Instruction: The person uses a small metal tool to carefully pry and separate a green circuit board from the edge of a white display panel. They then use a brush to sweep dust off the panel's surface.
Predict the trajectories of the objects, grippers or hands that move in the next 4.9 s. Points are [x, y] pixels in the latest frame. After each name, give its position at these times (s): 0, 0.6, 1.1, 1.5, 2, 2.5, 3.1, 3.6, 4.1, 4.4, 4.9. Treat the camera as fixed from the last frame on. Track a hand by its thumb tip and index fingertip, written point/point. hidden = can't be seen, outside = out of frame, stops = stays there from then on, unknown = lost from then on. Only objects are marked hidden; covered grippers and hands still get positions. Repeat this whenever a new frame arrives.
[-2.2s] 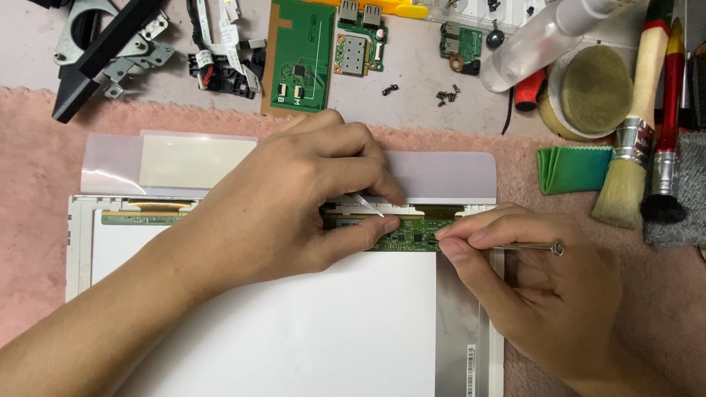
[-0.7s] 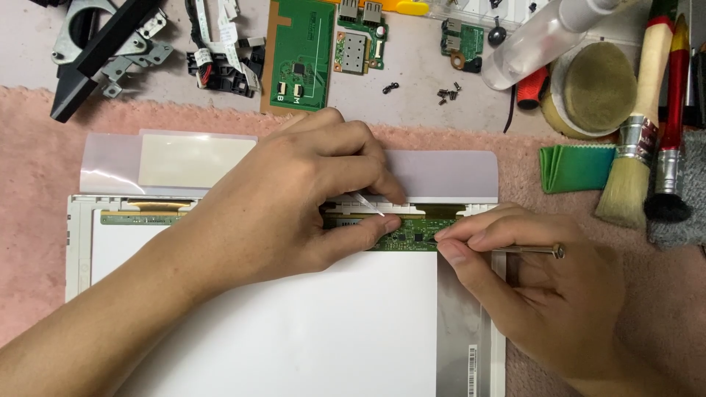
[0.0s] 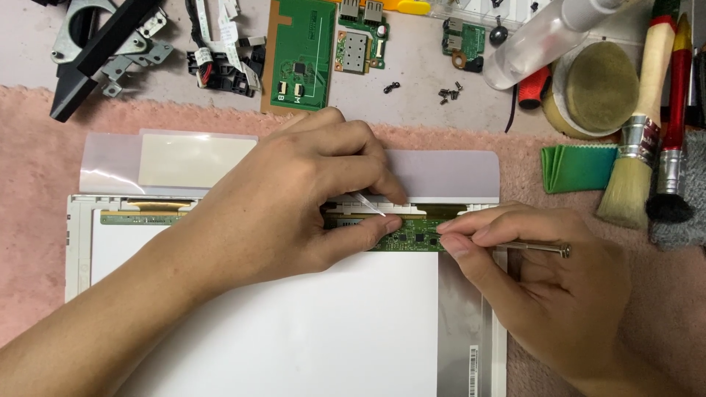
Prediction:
small silver precision screwdriver: [510, 244] [512, 239] [534, 233] [517, 227] [499, 221] [491, 216] stops
right hand: [451, 236]/[480, 235] [454, 233]/[481, 233] [471, 228]/[502, 227] [463, 233]/[473, 216] [462, 237]/[488, 177] [459, 231]/[477, 191] [454, 228]/[479, 206] [456, 221]/[475, 206] [451, 227]/[473, 208] [453, 226]/[474, 204] [451, 227]/[479, 204]

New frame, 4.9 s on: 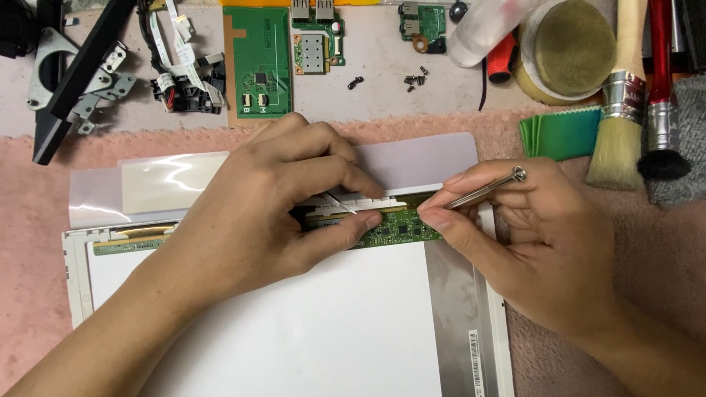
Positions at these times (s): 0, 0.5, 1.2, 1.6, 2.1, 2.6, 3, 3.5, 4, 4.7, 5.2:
small silver precision screwdriver: [471, 196] [484, 195] [478, 191] [478, 191] [485, 190] [489, 190] [479, 195] [482, 193] [495, 191] stops
right hand: [431, 215]/[455, 189] [437, 214]/[467, 190] [437, 211]/[471, 184] [435, 211]/[468, 184] [444, 208]/[476, 184] [447, 209]/[481, 185] [434, 212]/[466, 191] [436, 209]/[466, 191] [449, 205]/[475, 190] [457, 209]/[473, 194] [450, 208]/[469, 195]

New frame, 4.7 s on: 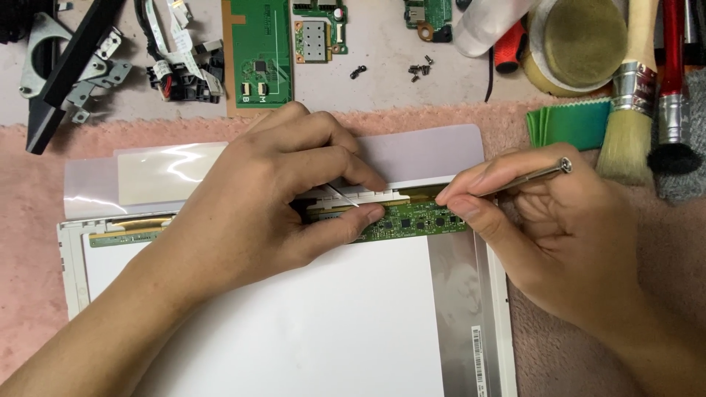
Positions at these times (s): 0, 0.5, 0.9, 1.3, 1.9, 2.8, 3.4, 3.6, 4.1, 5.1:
right hand: [461, 203]/[477, 187] [453, 202]/[473, 188] [466, 196]/[484, 183] [466, 197]/[485, 185] [462, 193]/[480, 182] [462, 198]/[479, 186] [460, 202]/[474, 190] [460, 203]/[475, 192] [456, 203]/[471, 191] [445, 206]/[464, 199]

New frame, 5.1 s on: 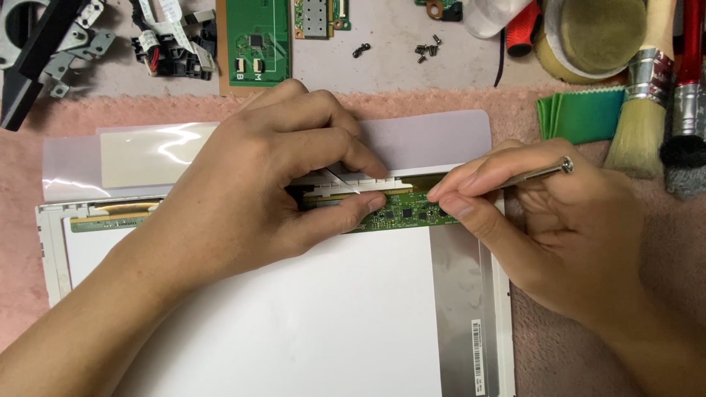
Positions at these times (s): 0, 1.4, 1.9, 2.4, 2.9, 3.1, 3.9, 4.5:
small silver precision screwdriver: [507, 182] [506, 186] [511, 183] [516, 180] [509, 188] [508, 193] stops
right hand: [450, 195]/[471, 189] [439, 201]/[463, 191] [449, 194]/[467, 188] [455, 195]/[474, 185] [447, 199]/[464, 193] [443, 202]/[458, 202] [444, 205]/[457, 205] [450, 201]/[454, 212]

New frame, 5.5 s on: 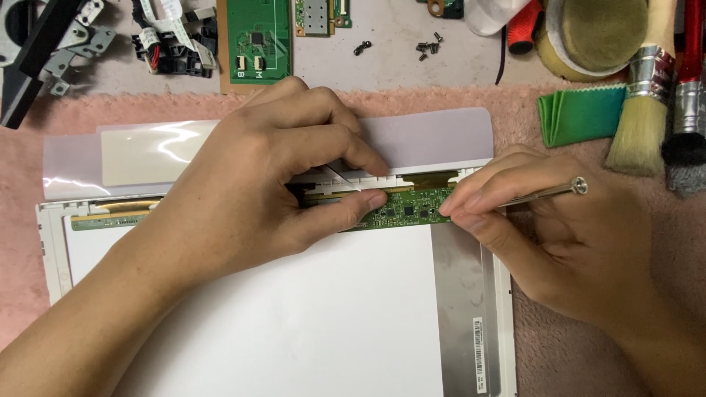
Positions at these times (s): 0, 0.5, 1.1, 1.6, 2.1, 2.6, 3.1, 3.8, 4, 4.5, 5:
small silver precision screwdriver: [518, 200] [516, 199] [573, 223] [542, 262] [521, 273] [520, 271] [524, 268] [530, 268] stops
right hand: [458, 207]/[467, 212] [459, 206]/[469, 209] [508, 225]/[547, 215] [486, 248]/[542, 264] [470, 245]/[527, 271] [471, 247]/[534, 273] [474, 243]/[532, 269] [478, 244]/[537, 273] [476, 244]/[538, 274] [477, 244]/[542, 276] [479, 246]/[537, 272]

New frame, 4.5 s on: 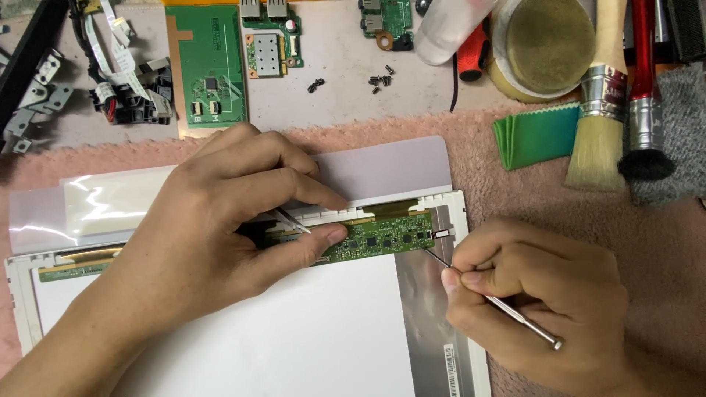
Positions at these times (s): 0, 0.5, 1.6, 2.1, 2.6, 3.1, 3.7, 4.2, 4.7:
right hand: [441, 271]/[502, 304] [443, 273]/[496, 300] [442, 266]/[499, 296] [443, 268]/[500, 298] [442, 268]/[503, 295] [444, 269]/[497, 298] [445, 270]/[507, 299] [451, 273]/[469, 271] [447, 261]/[465, 276]

